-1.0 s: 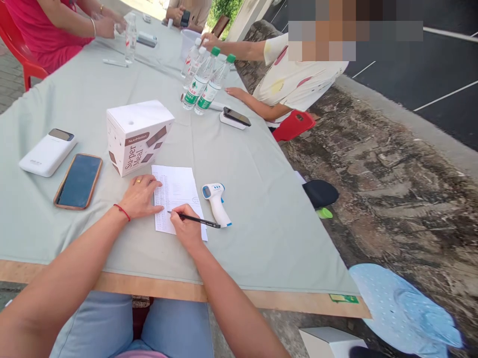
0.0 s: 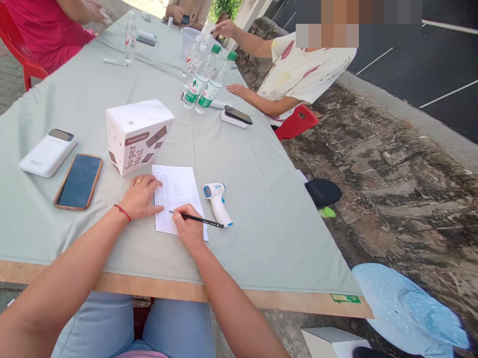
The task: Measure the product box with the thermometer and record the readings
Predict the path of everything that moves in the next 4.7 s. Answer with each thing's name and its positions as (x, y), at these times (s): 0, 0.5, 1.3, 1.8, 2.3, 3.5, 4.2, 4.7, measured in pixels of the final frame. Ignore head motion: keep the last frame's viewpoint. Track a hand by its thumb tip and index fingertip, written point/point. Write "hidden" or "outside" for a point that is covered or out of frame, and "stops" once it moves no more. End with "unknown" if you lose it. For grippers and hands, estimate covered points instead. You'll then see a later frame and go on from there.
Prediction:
white and brown Super Meal box: (140, 137) (140, 137) (140, 137) (140, 137) (137, 140) (176, 168) (181, 171) (180, 171)
white and blue infrared thermometer: (217, 203) (217, 203) (217, 203) (217, 203) (213, 197) (200, 193) (201, 198) (198, 200)
black pen: (198, 219) (201, 219) (199, 219) (190, 219) (170, 210) stops
left hand: (161, 208)/(162, 187) (161, 208)/(161, 186) (161, 208)/(162, 187) (148, 182)/(146, 175) (134, 171)/(113, 145) (162, 192)/(151, 163) (163, 196)/(152, 165) (163, 199)/(152, 166)
right hand: (176, 213)/(175, 216) (178, 213)/(177, 215) (178, 213)/(178, 215) (188, 205)/(183, 198) (207, 207)/(216, 202) (192, 201)/(187, 204) (193, 208)/(185, 210) (191, 209)/(184, 212)

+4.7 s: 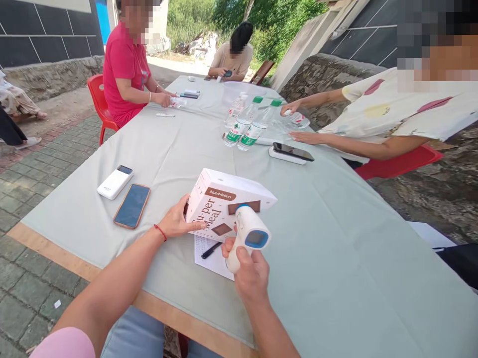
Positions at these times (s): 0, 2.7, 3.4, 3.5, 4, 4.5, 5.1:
white and brown Super Meal box: (226, 204) hidden (195, 170) stops
white and blue infrared thermometer: (246, 236) (267, 231) (277, 248) stops
black pen: (213, 248) (213, 248) (234, 229) (279, 241) (251, 254) (246, 254) (246, 255)
right hand: (238, 243)/(230, 246) (260, 239)/(269, 233) (241, 238)/(236, 237) (245, 240)/(245, 241) (222, 246)/(224, 248) (218, 246)/(220, 251) (218, 247)/(221, 252)

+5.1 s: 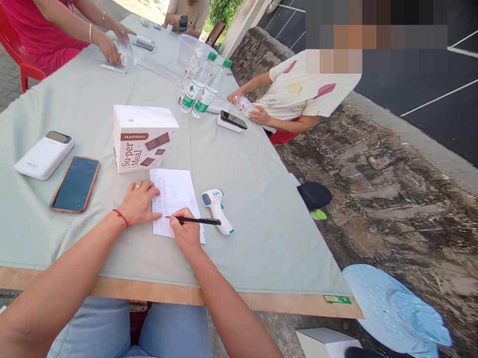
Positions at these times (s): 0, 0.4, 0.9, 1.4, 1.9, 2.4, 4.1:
white and blue infrared thermometer: (217, 210) (217, 210) (217, 210) (217, 210) (217, 210) (217, 210) (210, 190)
black pen: (195, 220) (194, 219) (195, 220) (195, 219) (195, 218) (197, 227) (163, 207)
left hand: (158, 215)/(158, 199) (159, 215)/(158, 198) (159, 215)/(158, 198) (159, 215)/(159, 198) (159, 215)/(158, 198) (149, 190)/(144, 184) unknown
right hand: (172, 218)/(174, 222) (173, 218)/(175, 222) (174, 217)/(176, 222) (174, 217)/(175, 221) (175, 216)/(177, 221) (187, 209)/(183, 203) (202, 198)/(206, 195)

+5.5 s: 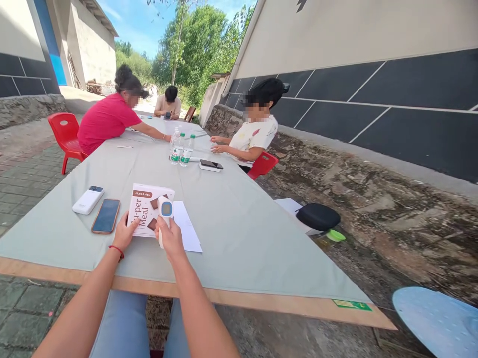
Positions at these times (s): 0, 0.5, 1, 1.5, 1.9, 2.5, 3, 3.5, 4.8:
white and brown Super Meal box: (149, 210) (150, 210) (152, 215) (142, 182) (148, 187) stops
white and blue infrared thermometer: hidden (165, 215) (211, 227) (247, 222) (217, 225) (201, 239) stops
black pen: (171, 230) (171, 230) (171, 230) (171, 230) (171, 230) (181, 237) (198, 229) (195, 233) (195, 233)
left hand: (139, 218)/(137, 213) (140, 218)/(136, 212) (144, 230)/(136, 215) (140, 195)/(130, 190) (148, 219)/(140, 208) (169, 241)/(165, 229) (170, 242)/(166, 230) (172, 245)/(168, 234) (172, 246)/(167, 235)

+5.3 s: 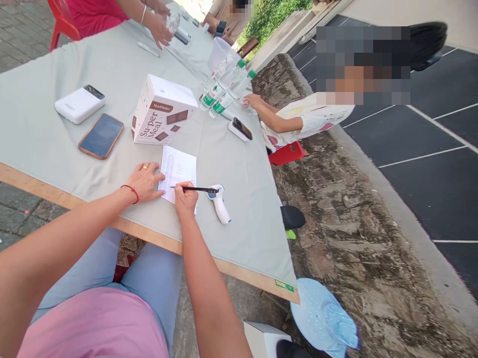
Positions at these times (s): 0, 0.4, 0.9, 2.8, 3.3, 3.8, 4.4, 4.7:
white and brown Super Meal box: (163, 110) (163, 110) (163, 110) hidden (139, 148) (141, 148) (144, 151) (140, 146)
white and blue infrared thermometer: (219, 203) (219, 203) (219, 203) (193, 185) (168, 170) (168, 171) (215, 186) (299, 212)
black pen: (195, 188) (195, 188) (196, 189) (188, 181) stops
right hand: (178, 185)/(177, 188) (179, 185)/(177, 188) (179, 185)/(178, 188) (185, 182)/(170, 197) (160, 170)/(150, 181) (160, 168)/(150, 181) (198, 185)/(184, 189) (271, 213)/(242, 200)

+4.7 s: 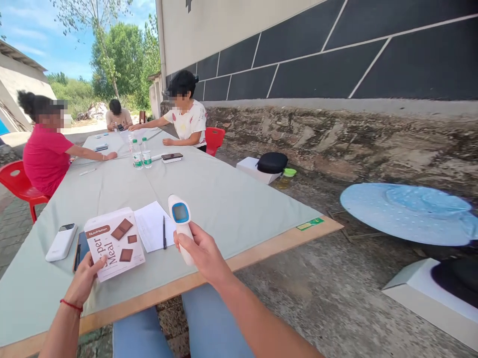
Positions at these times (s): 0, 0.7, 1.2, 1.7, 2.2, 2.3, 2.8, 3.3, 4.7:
white and brown Super Meal box: (115, 244) (114, 223) (113, 213) stops
white and blue infrared thermometer: (181, 225) (194, 215) (203, 223) stops
black pen: (164, 233) (164, 233) (165, 240) (172, 229) (167, 242) stops
right hand: (178, 233)/(173, 232) (199, 223)/(199, 215) (172, 228)/(171, 233) (170, 229)/(169, 228) (163, 243)/(165, 242) (163, 243)/(165, 243) stops

